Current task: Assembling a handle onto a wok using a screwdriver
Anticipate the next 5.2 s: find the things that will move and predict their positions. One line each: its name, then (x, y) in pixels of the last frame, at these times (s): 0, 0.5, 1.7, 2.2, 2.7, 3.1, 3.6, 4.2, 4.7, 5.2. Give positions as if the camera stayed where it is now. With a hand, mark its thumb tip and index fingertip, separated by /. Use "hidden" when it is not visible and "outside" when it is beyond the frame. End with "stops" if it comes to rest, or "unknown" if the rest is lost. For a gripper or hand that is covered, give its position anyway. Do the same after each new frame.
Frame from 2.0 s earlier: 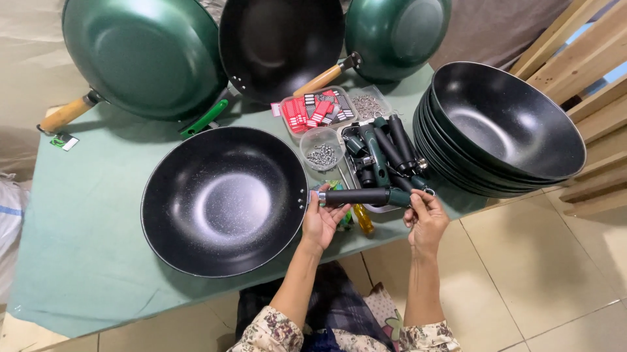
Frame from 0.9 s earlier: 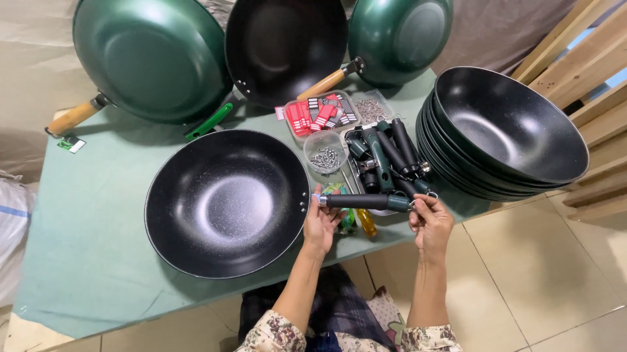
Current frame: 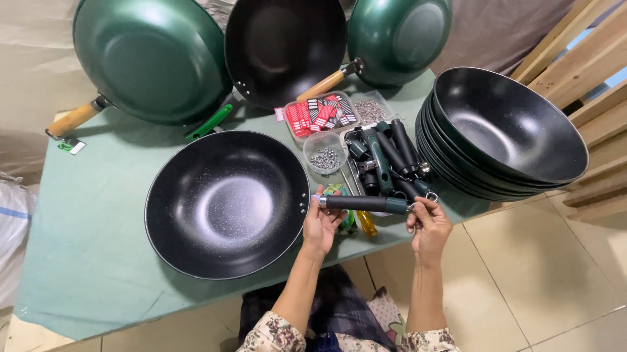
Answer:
right hand: (418, 203)/(418, 199) (418, 201)/(418, 197) (416, 200)/(415, 197) (415, 200)/(414, 196) (416, 198)/(416, 194) (413, 193)/(412, 189) (413, 192)/(411, 185) (410, 190)/(409, 183) (410, 206)/(407, 185) (407, 196)/(396, 193)

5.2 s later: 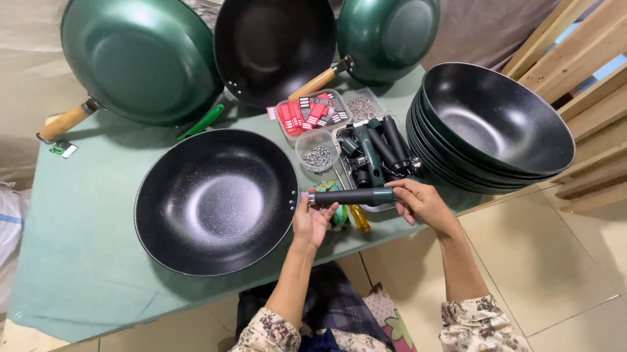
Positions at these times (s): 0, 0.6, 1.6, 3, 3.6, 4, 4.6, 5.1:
right hand: (397, 191)/(386, 188) (395, 206)/(395, 178) (392, 189)/(391, 187) (392, 207)/(386, 183) (393, 195)/(389, 183) (390, 202)/(387, 188) (390, 191)/(385, 190) (389, 193)/(384, 187)

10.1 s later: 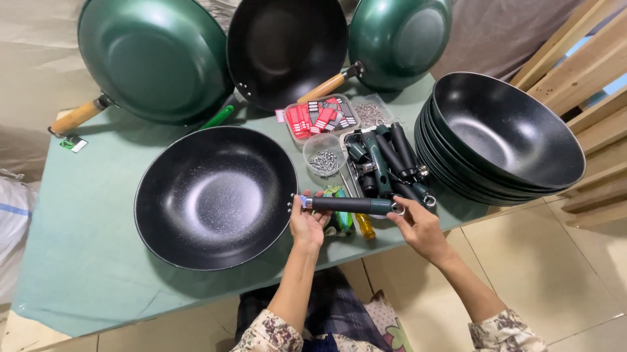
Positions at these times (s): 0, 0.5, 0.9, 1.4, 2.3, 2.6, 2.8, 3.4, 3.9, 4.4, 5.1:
right hand: (389, 215)/(394, 199) (395, 205)/(391, 211) (394, 202)/(394, 200) (395, 207)/(389, 211) (394, 209)/(389, 207) (394, 199)/(396, 216) (392, 197)/(395, 212) (395, 209)/(388, 209) (395, 201)/(394, 198) (390, 220)/(391, 203) (395, 204)/(395, 205)

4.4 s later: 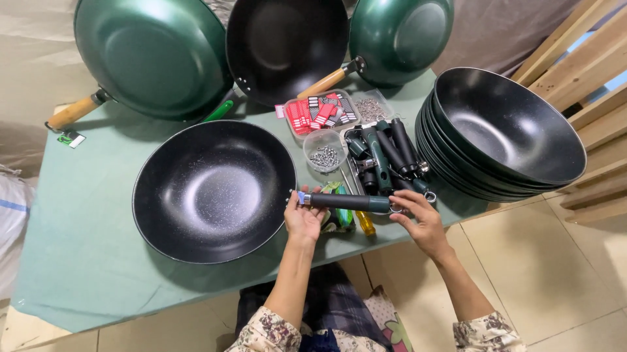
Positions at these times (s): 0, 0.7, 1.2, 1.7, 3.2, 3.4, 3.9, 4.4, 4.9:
left hand: (292, 192)/(305, 187) (293, 191)/(304, 187) (292, 192)/(304, 187) (293, 192)/(305, 187) (294, 191)/(307, 187) (294, 191)/(307, 187) (293, 193)/(313, 191) (311, 215)/(330, 218) (297, 149)/(306, 141)
right hand: (390, 215)/(391, 198) (395, 199)/(396, 200) (388, 209)/(391, 199) (394, 205)/(389, 201) (394, 207)/(393, 204) (394, 207)/(393, 204) (393, 213)/(391, 207) (388, 204)/(390, 203) (342, 145)/(345, 143)

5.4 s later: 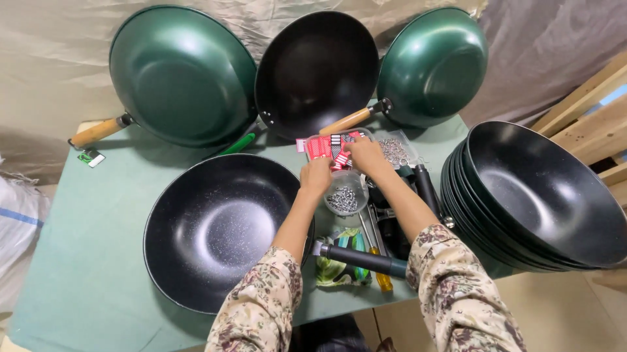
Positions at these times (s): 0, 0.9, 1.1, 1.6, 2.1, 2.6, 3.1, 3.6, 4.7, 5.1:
black and white patterned tag: hidden (356, 138) (360, 134) (347, 146) (356, 165) (357, 168) (355, 170) (326, 243) (306, 336) (311, 331)
small metal tag chain: hidden hidden hidden hidden hidden hidden (403, 136) (368, 219) (318, 318) (321, 300)
left hand: (327, 169)/(335, 165) (339, 175)/(343, 173) (343, 163)/(345, 160) (356, 143)/(355, 157) (364, 160)/(358, 157) (356, 160)/(354, 159) (355, 160)/(355, 160) (316, 210)/(328, 220) (301, 298)/(316, 292) (317, 304)/(325, 294)
right hand: (349, 156)/(346, 151) (364, 132)/(369, 130) (371, 132)/(374, 128) (380, 150)/(379, 146) (391, 161)/(393, 162) (397, 152)/(394, 153) (407, 131)/(405, 128) (376, 210)/(368, 207) (325, 319)/(323, 311) (333, 293)/(329, 288)

